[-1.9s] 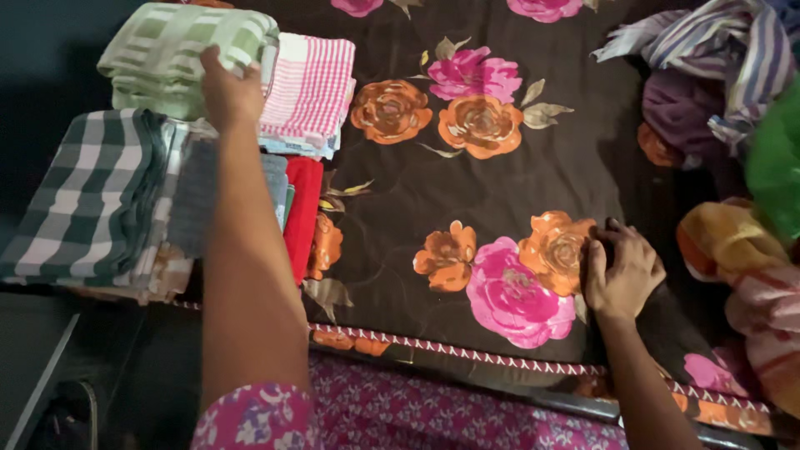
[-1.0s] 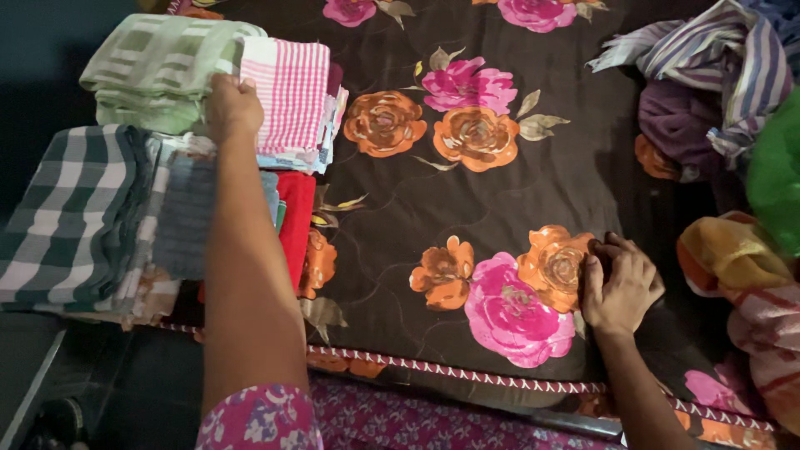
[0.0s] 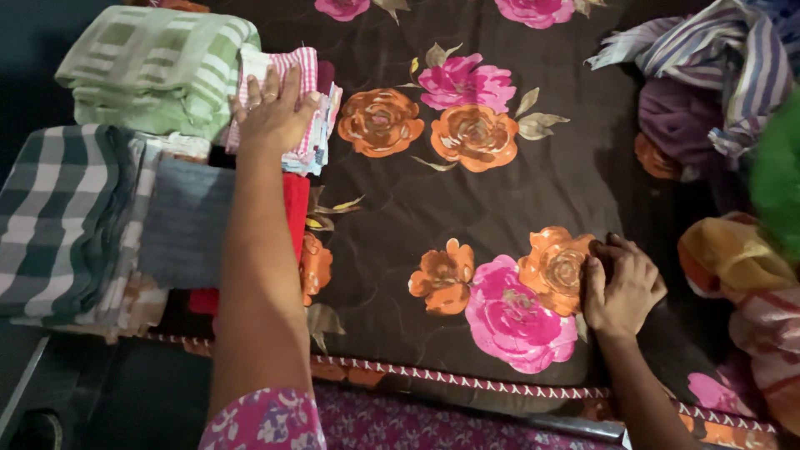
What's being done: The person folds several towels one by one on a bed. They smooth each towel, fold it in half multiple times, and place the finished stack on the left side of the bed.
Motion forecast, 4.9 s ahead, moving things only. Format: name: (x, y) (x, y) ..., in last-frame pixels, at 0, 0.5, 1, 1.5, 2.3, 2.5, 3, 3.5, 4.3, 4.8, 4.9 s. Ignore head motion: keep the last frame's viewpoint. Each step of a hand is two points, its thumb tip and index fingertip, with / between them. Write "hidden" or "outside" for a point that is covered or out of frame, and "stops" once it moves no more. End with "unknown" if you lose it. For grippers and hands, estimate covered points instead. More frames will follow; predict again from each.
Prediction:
bright green towel: (778, 167) (778, 167) (778, 167) (778, 167) (778, 167) (778, 167) (778, 167) outside (566, 289) (551, 273) (550, 273)
left hand: (315, 98)/(295, 65) (322, 102)/(299, 69) (470, 228)/(448, 185) (473, 234)/(459, 196) stops
right hand: (591, 261)/(600, 249) (586, 263)/(595, 248) (586, 263)/(595, 249) (589, 262)/(598, 249) (590, 261)/(601, 249) (589, 261)/(599, 250) (788, 256)/(798, 247) outside (493, 375)/(494, 344) (670, 327)/(682, 320) (672, 317)/(687, 305)

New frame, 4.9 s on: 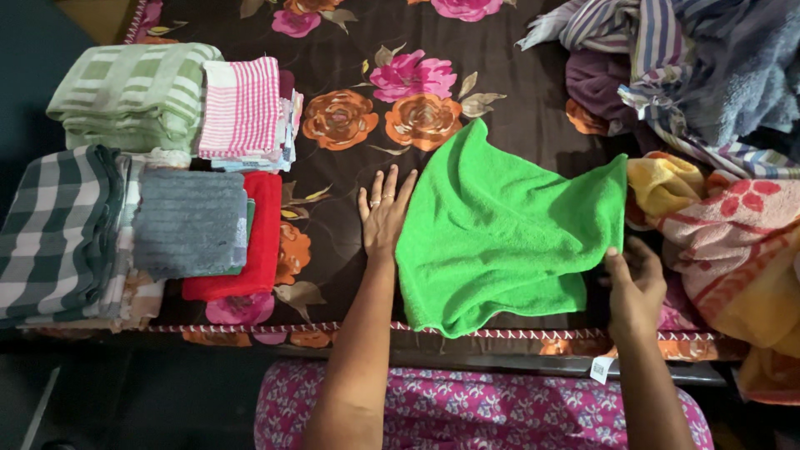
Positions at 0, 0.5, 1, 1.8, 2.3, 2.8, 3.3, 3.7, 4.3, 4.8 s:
bright green towel: (505, 230) (506, 227) (503, 243) (532, 329) (519, 251) (485, 17) (449, 189) (456, 213) (454, 222) (454, 222)
left hand: (417, 202)/(412, 170) (416, 198)/(412, 170) (482, 203)/(494, 141) (528, 384)/(581, 299) (424, 189)/(412, 163) unknown
right hand: (613, 250)/(627, 239) (607, 239)/(600, 230) (570, 239)/(558, 224) (572, 354)/(562, 351) (593, 242)/(586, 209) (672, 74)/(679, 63) (566, 275)/(564, 267) (594, 317)/(586, 309) (466, 282)/(482, 233) (474, 274)/(497, 224)

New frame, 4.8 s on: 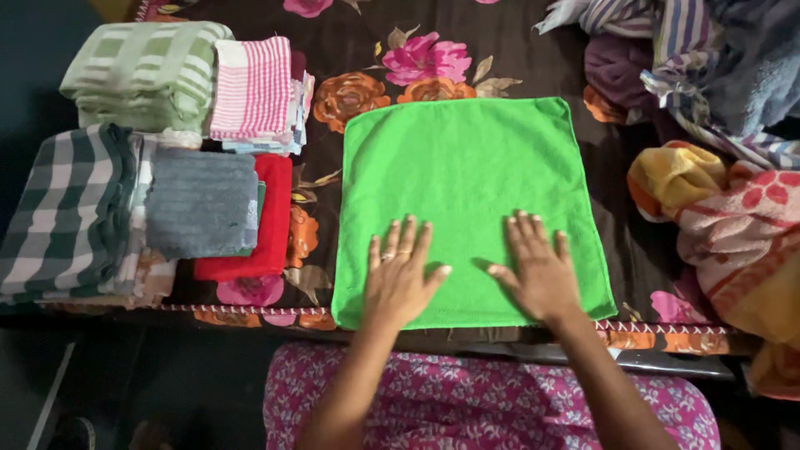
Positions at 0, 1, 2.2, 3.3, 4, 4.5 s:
bright green towel: (468, 210) (468, 210) (468, 210) (467, 205) (476, 247) (480, 256)
left hand: (449, 266)/(426, 223) (414, 198)/(387, 164) (390, 128)/(363, 104) (345, 104)/(345, 100) (338, 277)/(343, 268) (337, 302)/(343, 294)
right hand: (489, 264)/(512, 215) (508, 208)/(531, 163) (516, 133)/(546, 104) (584, 100)/(581, 96) (626, 257)/(617, 250) (616, 292)/(616, 286)

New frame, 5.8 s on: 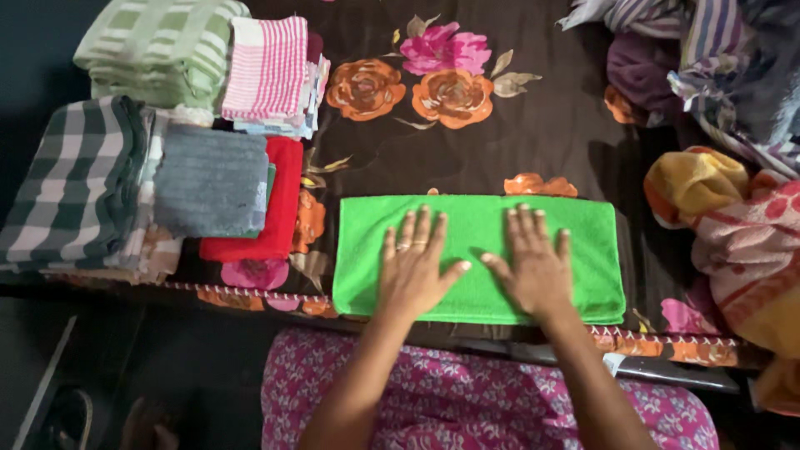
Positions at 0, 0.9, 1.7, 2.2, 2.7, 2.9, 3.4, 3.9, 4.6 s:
left hand: (464, 261)/(440, 213) (422, 247)/(394, 200) (421, 246)/(393, 200) (522, 249)/(487, 194) (502, 238)/(470, 189) (450, 222)/(417, 180) (403, 220)/(366, 180) stops
right hand: (483, 255)/(512, 210) (485, 251)/(527, 198) (534, 231)/(572, 189) (535, 231)/(575, 191) (537, 229)/(576, 191) (539, 231)/(578, 191) (539, 231)/(577, 191) (402, 254)/(431, 197) (537, 238)/(574, 195)

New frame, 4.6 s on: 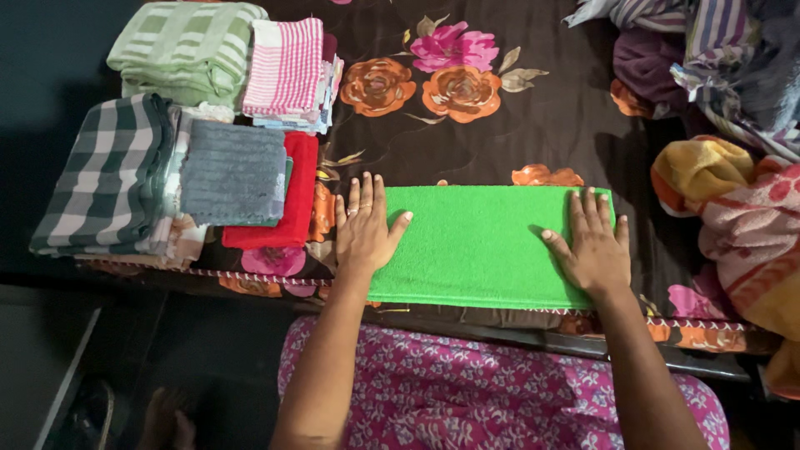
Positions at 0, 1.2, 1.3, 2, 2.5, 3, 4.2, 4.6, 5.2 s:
bright green towel: (484, 246) (498, 249) (507, 249) (539, 248) (540, 247) (540, 247) (539, 249) (525, 247) (479, 242)
left hand: (409, 215)/(374, 176) (383, 241)/(372, 230) (400, 240)/(392, 217) (523, 267)/(514, 225) (513, 240)/(494, 196) (540, 284)/(519, 212) (540, 296)/(520, 213) (543, 326)/(521, 259) (519, 382)/(515, 327)
right hand: (541, 231)/(577, 190) (715, 220)/(675, 201) (709, 218)/(678, 200) (708, 218)/(675, 200) (706, 217)/(677, 199) (704, 214)/(674, 200) (614, 264)/(623, 207) (581, 276)/(579, 200) (468, 279)/(460, 206)

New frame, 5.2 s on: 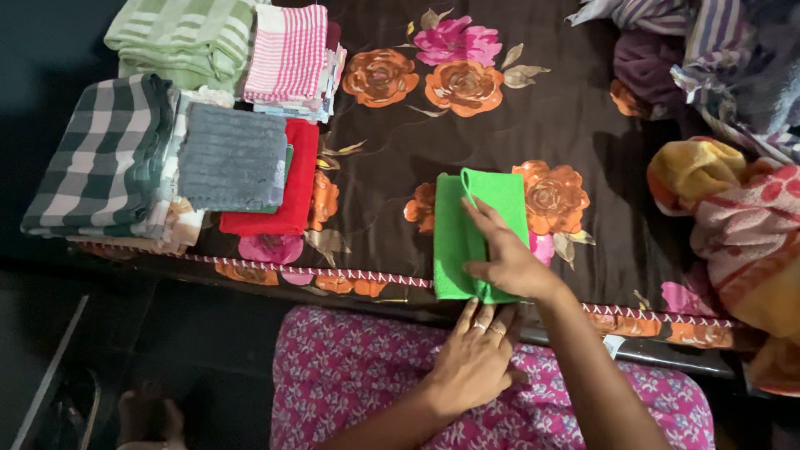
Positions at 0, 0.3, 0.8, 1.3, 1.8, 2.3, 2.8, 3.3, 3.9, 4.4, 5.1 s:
left hand: (517, 374)/(513, 320) (520, 372)/(515, 317) (516, 366)/(515, 345) (444, 295)/(463, 278) (430, 283)/(437, 272) (423, 205)/(444, 188) (496, 275)/(486, 227) (492, 255)/(493, 210) (493, 249)/(471, 202) (442, 229)/(414, 188) (500, 231)/(485, 194)
right hand: (470, 272)/(463, 199) (452, 265)/(453, 195) (471, 245)/(462, 195) (505, 185)/(515, 171) (510, 196)/(526, 188) (553, 257)/(573, 241) (490, 262)/(507, 216) (463, 257)/(486, 205) (483, 250)/(507, 205) (539, 223)/(542, 190) (646, 219)/(611, 204)

